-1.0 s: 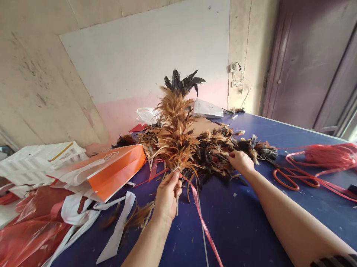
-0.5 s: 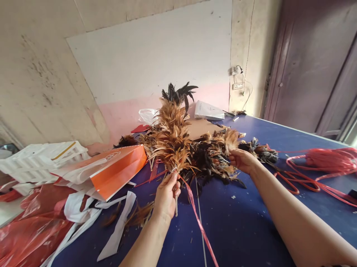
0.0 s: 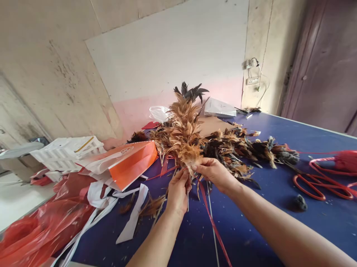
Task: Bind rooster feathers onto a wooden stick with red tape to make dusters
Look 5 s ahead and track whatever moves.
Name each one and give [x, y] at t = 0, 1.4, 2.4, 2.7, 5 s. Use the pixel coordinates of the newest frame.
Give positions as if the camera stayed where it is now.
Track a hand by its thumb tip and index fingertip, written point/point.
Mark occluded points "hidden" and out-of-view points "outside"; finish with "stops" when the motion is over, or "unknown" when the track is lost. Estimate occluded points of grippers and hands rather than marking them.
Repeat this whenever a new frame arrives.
brown and black feather duster: [185, 132] [183, 129] [226, 130] [221, 131] [191, 123]
red tape strand: [212, 221] [218, 219] [226, 228] [226, 238] [254, 224]
left hand: [191, 172]/[190, 170] [186, 168]/[188, 173] [198, 180]/[203, 182] [191, 177]/[193, 185] [190, 169]/[194, 167]
right hand: [193, 168]/[195, 170] [190, 174]/[191, 180] [195, 173]/[196, 182] [187, 183]/[191, 194] [207, 183]/[209, 189]

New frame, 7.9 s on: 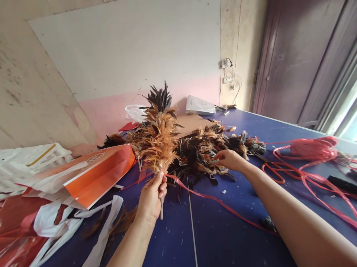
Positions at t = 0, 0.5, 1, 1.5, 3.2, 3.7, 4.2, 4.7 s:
brown and black feather duster: [160, 137] [159, 137] [159, 137] [160, 137] [171, 130] [170, 127] [172, 125] [178, 126]
small brown feather tuft: hidden hidden [217, 157] [203, 152] [175, 161] [173, 160] [170, 161] [173, 162]
left hand: [165, 172]/[167, 173] [164, 172]/[165, 173] [164, 173]/[166, 174] [164, 173]/[166, 174] [171, 175]/[173, 182] [170, 175]/[173, 182] unknown
right hand: [218, 163]/[216, 162] [228, 156]/[224, 156] [221, 159]/[215, 158] [209, 150]/[207, 141] [175, 170]/[177, 181] [172, 173]/[174, 171] [172, 172]/[173, 167] [174, 175]/[177, 183]

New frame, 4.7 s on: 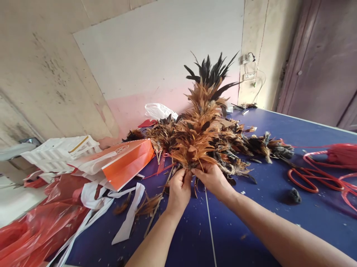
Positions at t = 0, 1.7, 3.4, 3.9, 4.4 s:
brown and black feather duster: [199, 122] [220, 135] [269, 179] [173, 118] [189, 118]
left hand: [192, 172]/[194, 178] [188, 177]/[192, 175] [190, 194]/[191, 196] [171, 163]/[172, 166] [182, 168]/[183, 171]
right hand: [193, 169]/[195, 177] [188, 185]/[184, 194] unknown

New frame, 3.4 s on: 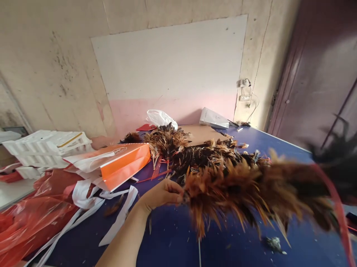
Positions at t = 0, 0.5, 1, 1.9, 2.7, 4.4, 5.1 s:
brown and black feather duster: [254, 191] [176, 128] [191, 130] [194, 138] [199, 131] [194, 136] [180, 133]
curved brown feather tuft: hidden hidden hidden hidden hidden [201, 166] [190, 158]
left hand: [184, 199]/[184, 202] [170, 169]/[169, 172] [179, 174]/[179, 177] [186, 178]/[186, 181] [190, 182]/[190, 172] [190, 177]/[191, 179] [181, 172]/[181, 171]

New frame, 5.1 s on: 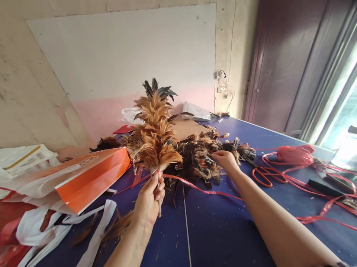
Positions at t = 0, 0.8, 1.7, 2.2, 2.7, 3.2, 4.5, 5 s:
brown and black feather duster: [155, 132] [158, 136] [159, 139] [157, 138] [162, 135] [163, 132] [176, 134] [185, 131]
small brown feather tuft: hidden hidden [204, 163] [196, 155] [161, 160] [163, 160] hidden hidden
left hand: [161, 175]/[161, 173] [160, 175]/[161, 174] [161, 176]/[162, 175] [160, 177]/[162, 176] [163, 178]/[163, 180] [164, 177]/[166, 177] [164, 179]/[167, 176] [169, 182]/[169, 176]
right hand: [210, 156]/[210, 158] [203, 157]/[203, 159] [207, 169]/[205, 168] [198, 163]/[200, 164] [162, 172]/[166, 176] [164, 172]/[166, 175] [166, 179]/[169, 187] [169, 174]/[173, 182]

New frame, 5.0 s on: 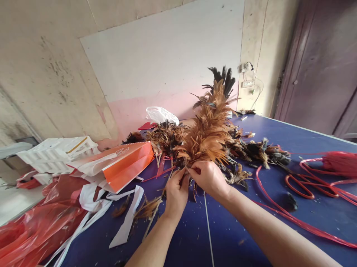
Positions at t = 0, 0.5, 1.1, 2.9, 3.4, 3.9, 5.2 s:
brown and black feather duster: [209, 128] [210, 130] [210, 141] [182, 125] [172, 125] [176, 124] [178, 125]
red tape strand: [259, 205] [259, 205] [259, 205] hidden hidden [232, 193] [232, 193]
right hand: [191, 168]/[195, 176] [187, 173]/[188, 179] [186, 177]/[185, 183] unknown

